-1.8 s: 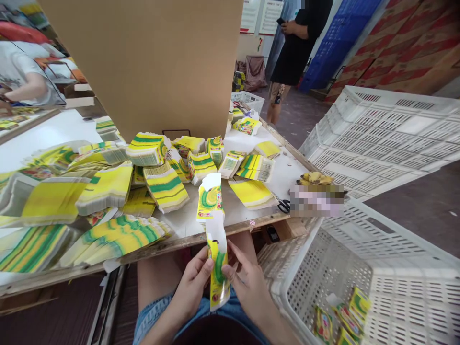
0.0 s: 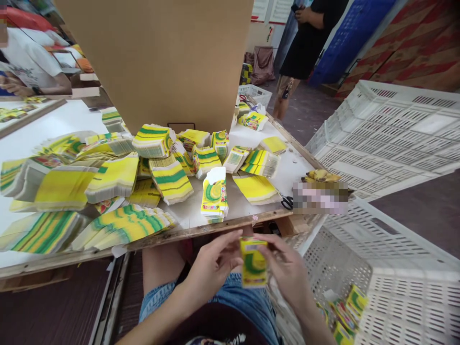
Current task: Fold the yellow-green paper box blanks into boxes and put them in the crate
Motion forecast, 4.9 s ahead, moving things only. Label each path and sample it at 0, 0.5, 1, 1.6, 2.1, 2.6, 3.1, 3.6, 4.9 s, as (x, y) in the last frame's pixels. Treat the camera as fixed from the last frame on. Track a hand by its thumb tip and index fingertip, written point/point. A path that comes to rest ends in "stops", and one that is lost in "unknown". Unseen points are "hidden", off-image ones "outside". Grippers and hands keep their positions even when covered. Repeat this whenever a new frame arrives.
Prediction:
yellow-green paper box: (254, 263) (339, 296) stops
yellow-green paper box: (213, 191) (215, 194) (244, 232) (217, 249) (218, 245) (220, 244) (221, 242) (216, 243) (217, 260)
left hand: (237, 253)/(238, 228) (214, 225)/(219, 217) (222, 258)/(221, 230) (216, 244)/(226, 233) (225, 258)/(224, 227) (226, 258)/(229, 231) (227, 250)/(229, 233) (222, 242)/(224, 238) (217, 261)/(217, 233)
right hand: (269, 244)/(262, 237) (243, 228)/(237, 230) (246, 238)/(244, 234) (228, 254)/(224, 251) (226, 252)/(226, 234) (223, 244)/(222, 231) (227, 240)/(224, 239) (228, 239)/(225, 243) (235, 241)/(225, 229)

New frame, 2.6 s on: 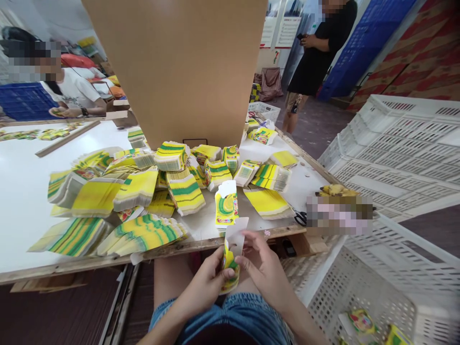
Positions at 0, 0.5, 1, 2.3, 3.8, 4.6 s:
yellow-green paper box: (232, 257) (234, 255) (229, 256) (230, 273) hidden (328, 312)
yellow-green paper box: (226, 203) (226, 203) (226, 203) (226, 203) (227, 205) (238, 262)
left hand: (239, 272)/(242, 244) (240, 262)/(241, 246) (235, 254)/(236, 252) (230, 275)/(229, 246) (221, 227)/(228, 222) (234, 269)/(247, 252)
right hand: (236, 257)/(235, 244) (239, 253)/(236, 253) (240, 252)/(237, 256) (248, 254)/(237, 241) (286, 261)/(280, 254) (242, 269)/(232, 255)

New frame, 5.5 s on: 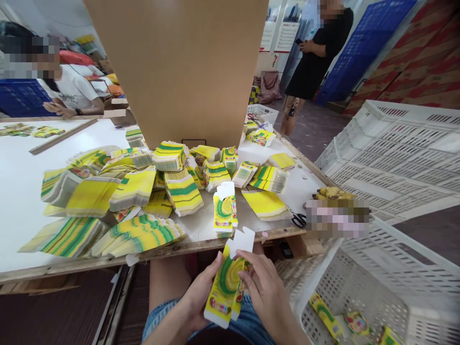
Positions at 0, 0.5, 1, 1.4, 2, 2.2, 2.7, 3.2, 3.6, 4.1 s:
yellow-green paper box: (229, 278) (224, 274) (228, 266) (236, 257) (237, 278) (232, 278) (236, 279) (258, 285) (360, 321) (360, 321)
left hand: (224, 251)/(246, 264) (219, 248)/(242, 264) (229, 254)/(236, 252) (231, 268)/(224, 235) (236, 293)/(230, 244) (234, 282)/(236, 251) (236, 285)/(236, 246) (247, 271)/(251, 248) (220, 230)/(226, 224) (213, 219)/(221, 218)
right hand: (243, 270)/(237, 253) (242, 274)/(238, 249) (237, 264)/(239, 245) (246, 259)/(249, 237) (252, 256)/(244, 240) (252, 265)/(237, 251) (239, 263)/(236, 239) (271, 264)/(268, 267) (269, 256)/(263, 259) (249, 244)/(238, 256)

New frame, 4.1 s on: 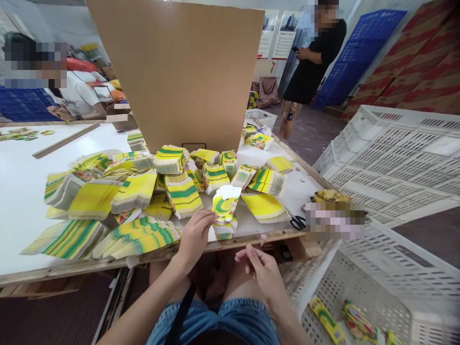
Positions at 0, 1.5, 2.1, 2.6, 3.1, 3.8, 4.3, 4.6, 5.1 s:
yellow-green paper box: (225, 205) (220, 253) (219, 252) (225, 285) (226, 281) hidden hidden hidden hidden
yellow-green paper box: hidden (226, 202) (226, 202) (226, 202) (226, 202) (223, 205) (252, 238) (231, 269) (223, 261)
left hand: (213, 221)/(221, 220) (216, 261)/(226, 239) (217, 254)/(208, 232) (224, 284)/(225, 243) (227, 273)/(229, 245) (213, 218)/(211, 213) (237, 277)/(235, 273) (224, 284)/(240, 249) (222, 255)/(231, 249)
right hand: (247, 245)/(237, 257) (229, 259)/(227, 258) (228, 265)/(230, 249) (242, 259)/(236, 253) (229, 265)/(229, 245) (270, 254)/(267, 245) (249, 247)/(246, 243) (236, 268)/(231, 254) (229, 271)/(229, 263)

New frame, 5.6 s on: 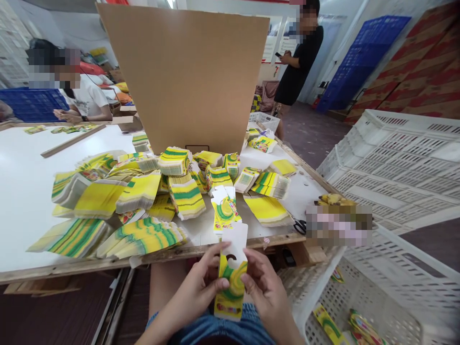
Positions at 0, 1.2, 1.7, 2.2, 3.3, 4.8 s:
yellow-green paper box: (231, 273) (245, 292) (348, 305) hidden hidden hidden
yellow-green paper box: (225, 208) (225, 208) (225, 210) (255, 240) (241, 276) (347, 279)
left hand: (231, 281)/(229, 248) (253, 295)/(248, 262) (224, 232)/(229, 225) (235, 282)/(236, 252) (237, 283)/(238, 257) (226, 229)/(214, 212)
right hand: (246, 271)/(243, 252) (251, 271)/(246, 257) (286, 265)/(280, 258) (257, 257)/(256, 249) (253, 277)/(248, 261) (317, 273)/(329, 258)

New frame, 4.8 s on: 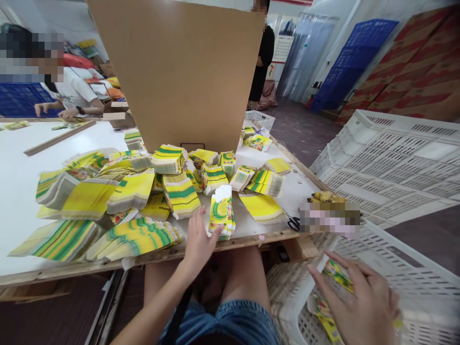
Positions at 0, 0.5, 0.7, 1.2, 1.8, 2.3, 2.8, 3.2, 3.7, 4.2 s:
yellow-green paper box: (220, 210) (248, 227) (245, 252) (232, 263) (239, 273) (241, 286) (237, 285) (250, 291) (287, 287) (329, 284)
yellow-green paper box: hidden (219, 209) (219, 209) (219, 209) (219, 209) (219, 209) (219, 209) (219, 209) (217, 206) (260, 252)
left hand: (221, 227)/(209, 211) (223, 242)/(225, 248) (240, 279)/(246, 265) (232, 269)/(244, 258) (234, 278)/(236, 256) (238, 289)/(233, 249) (237, 283)/(242, 257) (251, 288)/(252, 266) (208, 219)/(204, 206) (239, 280)/(243, 269)
right hand: (310, 269)/(320, 254) (260, 257)/(257, 248) (251, 265)/(241, 264) (240, 280)/(237, 271) (253, 273)/(250, 255) (258, 270)/(253, 250) (243, 273)/(244, 258) (254, 270)/(248, 261) (294, 267)/(295, 256) (252, 265)/(245, 260)

